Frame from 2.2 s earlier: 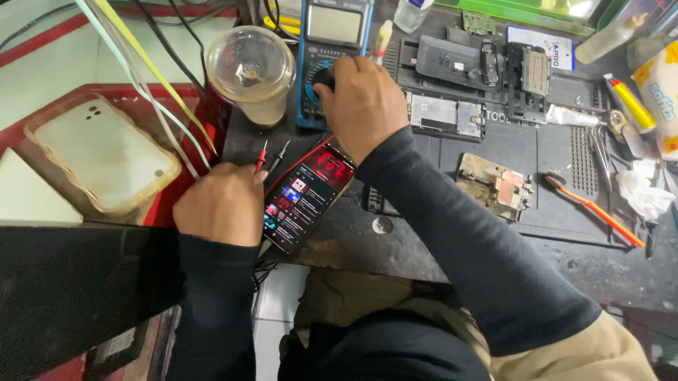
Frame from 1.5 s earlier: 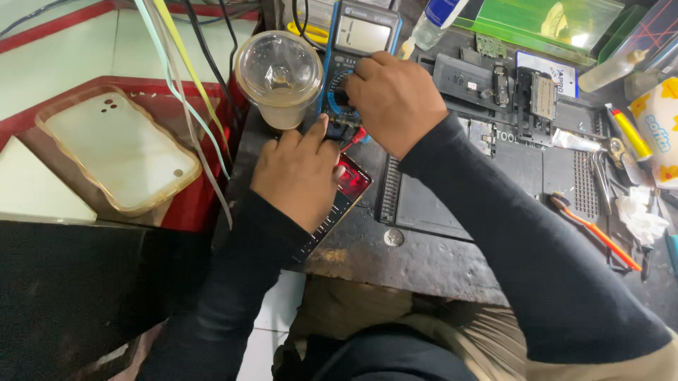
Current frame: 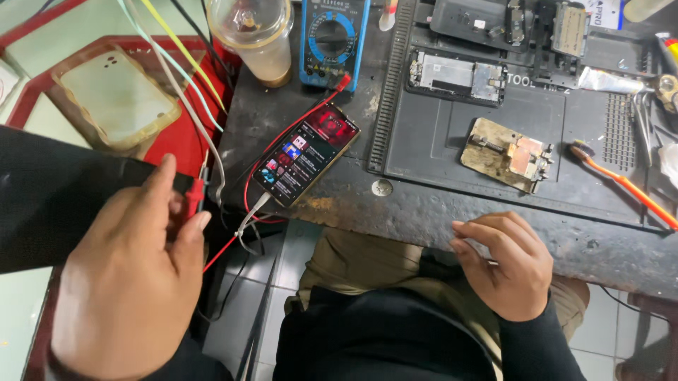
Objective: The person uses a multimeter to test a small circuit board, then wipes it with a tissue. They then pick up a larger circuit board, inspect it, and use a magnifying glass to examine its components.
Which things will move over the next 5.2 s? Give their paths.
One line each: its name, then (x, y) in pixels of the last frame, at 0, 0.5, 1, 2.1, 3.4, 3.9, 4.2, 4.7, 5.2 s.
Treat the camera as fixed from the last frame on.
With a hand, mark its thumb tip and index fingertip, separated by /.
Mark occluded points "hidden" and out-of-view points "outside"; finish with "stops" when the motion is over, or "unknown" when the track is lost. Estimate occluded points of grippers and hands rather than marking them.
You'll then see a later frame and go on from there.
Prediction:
red multimeter probe: (194, 197) hidden hidden (433, 300) hidden hidden hidden (506, 266) (636, 176)
black multimeter probe: hidden hidden hidden (453, 300) hidden hidden hidden (542, 275) outside
smartphone with lit screen: (306, 155) (306, 155) (306, 155) (306, 155) (306, 155) (311, 150) (272, 158) (263, 155) (263, 155)
right hand: (458, 245)/(458, 234) (449, 243)/(446, 236) (414, 257)/(410, 248) (435, 326)/(404, 335) unknown

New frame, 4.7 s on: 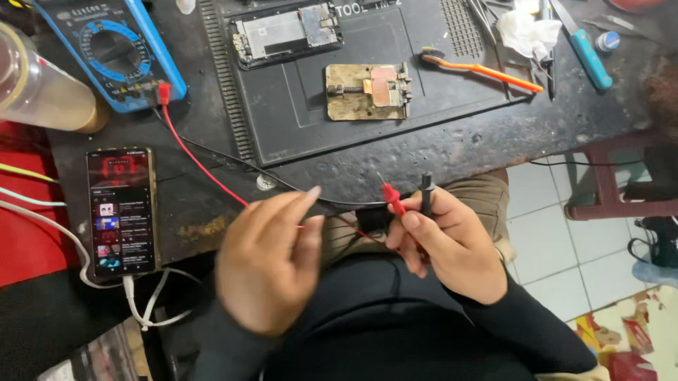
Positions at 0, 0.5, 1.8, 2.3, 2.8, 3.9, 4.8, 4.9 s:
red multimeter probe: (396, 204) (432, 82) (348, 64) (356, 66) (359, 67) (356, 69) (366, 67) (365, 66)
black multimeter probe: (427, 198) (612, 95) (466, 73) (450, 82) (448, 88) stops
left hand: (311, 234)/(313, 209) (434, 91)/(447, 72) (368, 71)/(371, 77) (377, 72)/(377, 74) (380, 73)/(378, 77) (377, 78)/(377, 80) (382, 85)/(382, 85) (384, 86)/(382, 85)
right hand: (413, 218)/(407, 220) (579, 116)/(621, 72) (480, 74)/(446, 75) (427, 81)/(437, 85) (424, 86)/(436, 95) (423, 84)/(433, 98) (432, 83)/(441, 100) (433, 83)/(442, 100)

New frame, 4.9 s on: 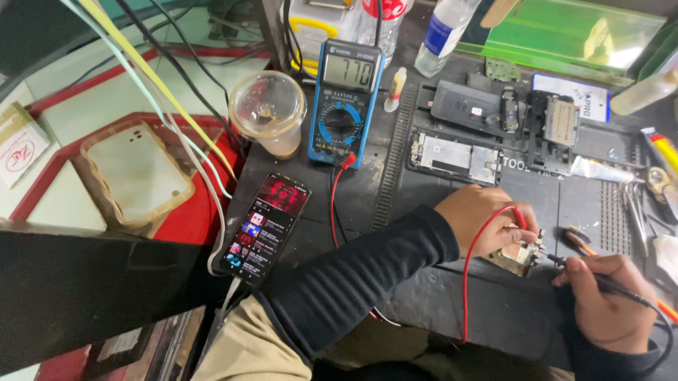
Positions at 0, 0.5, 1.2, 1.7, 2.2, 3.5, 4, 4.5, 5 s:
black multimeter probe: (591, 274) (594, 277) (595, 280) (595, 284) (606, 284) (596, 283) (606, 283) (598, 282) (599, 283)

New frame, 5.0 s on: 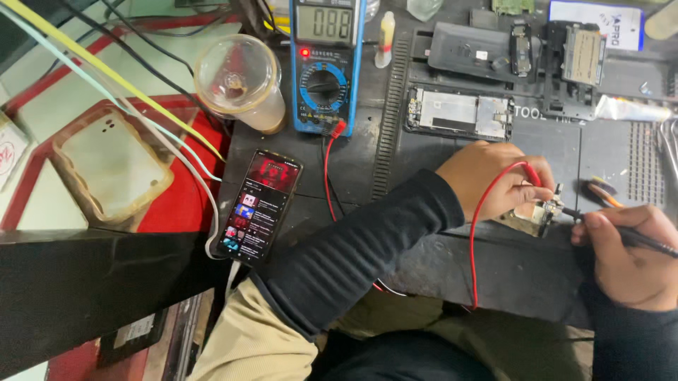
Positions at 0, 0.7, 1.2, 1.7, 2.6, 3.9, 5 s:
black multimeter probe: (620, 231) (641, 241) (623, 241) (622, 242) (620, 239) (610, 231) (630, 242)
right hand: (595, 212)/(599, 231) (630, 221)/(607, 232) (583, 224)/(598, 230) (581, 224)/(594, 231) (585, 216)/(595, 230) (578, 221)/(583, 226) (585, 225)/(594, 231)

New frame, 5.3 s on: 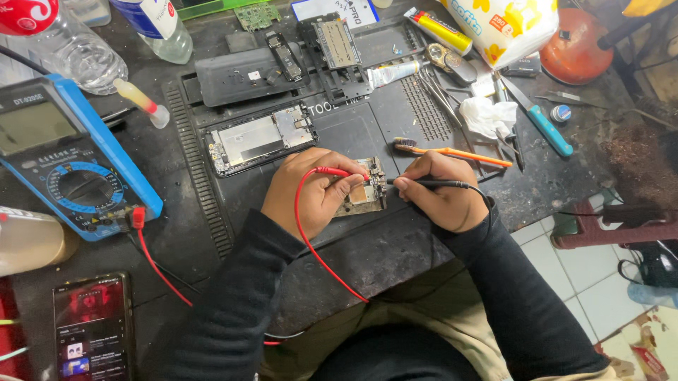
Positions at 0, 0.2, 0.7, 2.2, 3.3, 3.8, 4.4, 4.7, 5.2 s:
right hand: (398, 185)/(407, 186) (398, 184)/(406, 185) (398, 184)/(407, 187) (407, 174)/(414, 181) (398, 188)/(410, 190) (401, 185)/(410, 187) (404, 182)/(410, 183) (403, 182)/(411, 184) (409, 175)/(418, 181)

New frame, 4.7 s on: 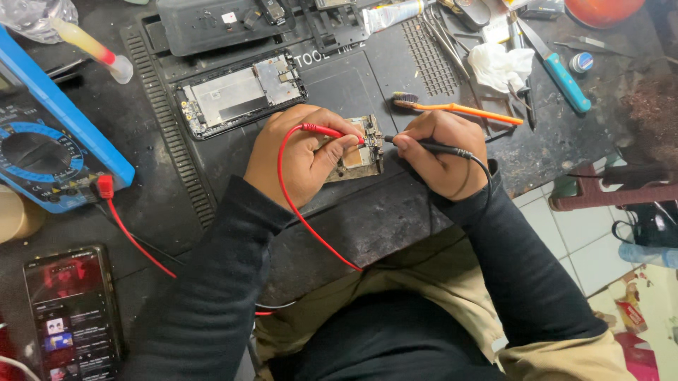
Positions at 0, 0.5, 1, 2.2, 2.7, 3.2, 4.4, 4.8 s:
red multimeter probe: (331, 132) (330, 124) (332, 118) (333, 122) (329, 123) (333, 127) (330, 131) (328, 129)
right hand: (400, 142)/(409, 144) (407, 135)/(417, 141) (412, 127)/(418, 136) (406, 136)/(413, 147) (406, 139)/(414, 150) (404, 139)/(415, 150) (399, 144)/(410, 149) (397, 147)/(406, 151)

